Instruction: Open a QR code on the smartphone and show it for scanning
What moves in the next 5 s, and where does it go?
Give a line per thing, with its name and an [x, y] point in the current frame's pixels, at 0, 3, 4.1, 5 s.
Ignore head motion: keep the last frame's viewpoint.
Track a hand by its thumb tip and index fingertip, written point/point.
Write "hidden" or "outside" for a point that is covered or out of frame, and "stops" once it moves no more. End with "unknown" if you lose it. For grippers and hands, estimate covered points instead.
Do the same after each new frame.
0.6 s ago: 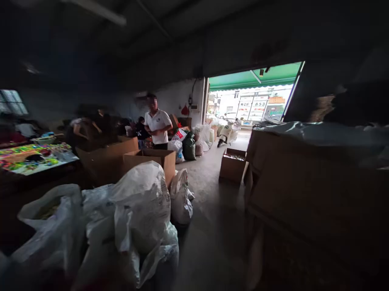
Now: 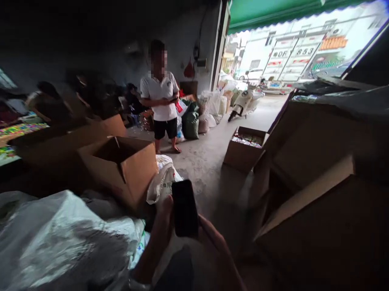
black smartphone: [185, 209] [245, 90] [263, 87] [274, 84]
left hand: [174, 196]/[183, 196] [243, 89]/[247, 91] [262, 86]/[265, 89] [273, 83]/[276, 85]
right hand: [198, 226]/[194, 216] [247, 87]/[248, 88] [266, 85]/[266, 86] [275, 81]/[276, 84]

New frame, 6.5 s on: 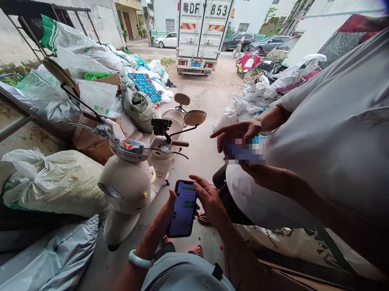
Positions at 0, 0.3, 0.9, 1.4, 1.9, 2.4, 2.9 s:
black smartphone: [182, 209] [184, 210] [180, 207] [179, 202] stops
left hand: [173, 188]/[195, 197] [177, 190]/[196, 198] [167, 186]/[188, 189] [163, 181]/[192, 185] [163, 182]/[188, 186] [163, 182]/[188, 183] [166, 182]/[187, 182]
right hand: [195, 183]/[190, 177] [190, 186]/[188, 178] [194, 206]/[189, 183] [187, 221]/[190, 188] [193, 208]/[191, 198] [189, 217]/[186, 209] [186, 214]/[185, 207]

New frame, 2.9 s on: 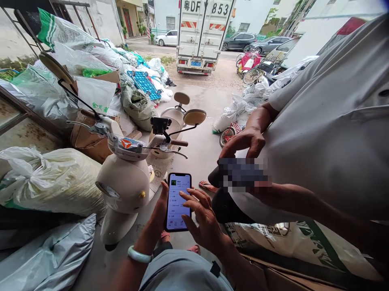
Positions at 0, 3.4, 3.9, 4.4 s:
right hand: [185, 214]/[184, 207] [183, 208]/[182, 199] [186, 211]/[186, 200] [187, 209]/[187, 197]

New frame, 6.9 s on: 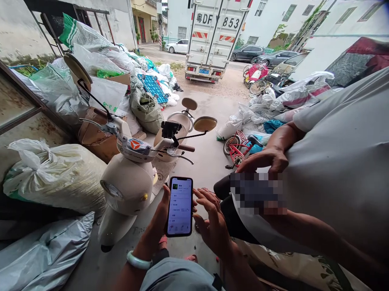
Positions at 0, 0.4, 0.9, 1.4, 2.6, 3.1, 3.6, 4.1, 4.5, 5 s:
left hand: [166, 184]/[192, 192] [165, 183]/[191, 189] [160, 180]/[188, 184] [161, 181]/[186, 185] [161, 182]/[184, 184] [162, 183]/[184, 184] [162, 182]/[185, 185] [164, 183]/[185, 183] [165, 183]/[185, 183] [164, 183]/[186, 186]
right hand: [196, 214]/[195, 202] [194, 222]/[192, 213] [180, 249]/[176, 236] [196, 223]/[194, 214] [189, 221]/[189, 207] [187, 220]/[187, 207] [190, 217]/[190, 205] [187, 215]/[189, 201] stops

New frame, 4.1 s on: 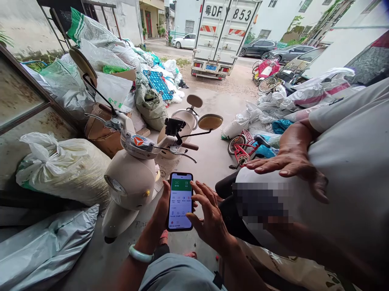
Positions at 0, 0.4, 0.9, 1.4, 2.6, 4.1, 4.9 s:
black smartphone: [181, 201] [181, 201] [180, 202] [183, 206] [176, 196] [179, 200] [174, 195]
left hand: [166, 180]/[187, 182] [167, 181]/[187, 182] [166, 181]/[189, 185] [173, 185]/[189, 186] [159, 177]/[187, 182] [164, 180]/[187, 183] [157, 176]/[185, 181]
right hand: [189, 215]/[191, 200] [188, 213]/[191, 200] [189, 213]/[191, 200] [181, 213]/[183, 198] [194, 225]/[192, 219] [185, 207]/[189, 192] [170, 249]/[169, 234]

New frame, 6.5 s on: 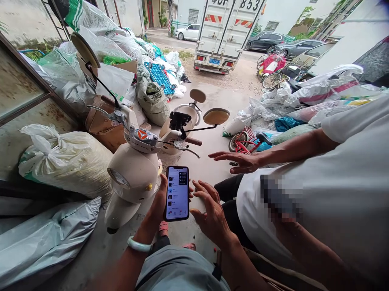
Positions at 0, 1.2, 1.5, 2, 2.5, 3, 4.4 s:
black smartphone: [177, 193] [177, 192] [178, 192] [180, 189] [177, 187] [176, 188] [181, 186]
left hand: [163, 175]/[186, 179] [164, 172]/[186, 177] [166, 171]/[190, 176] [166, 168]/[189, 173] [163, 167]/[189, 174] [162, 167]/[188, 174] [166, 166]/[190, 170]
right hand: [192, 210]/[192, 195] [192, 209]/[192, 197] [199, 207]/[197, 196] [191, 217]/[190, 207] [186, 230]/[185, 221] [189, 226]/[186, 219] [183, 230]/[181, 218]

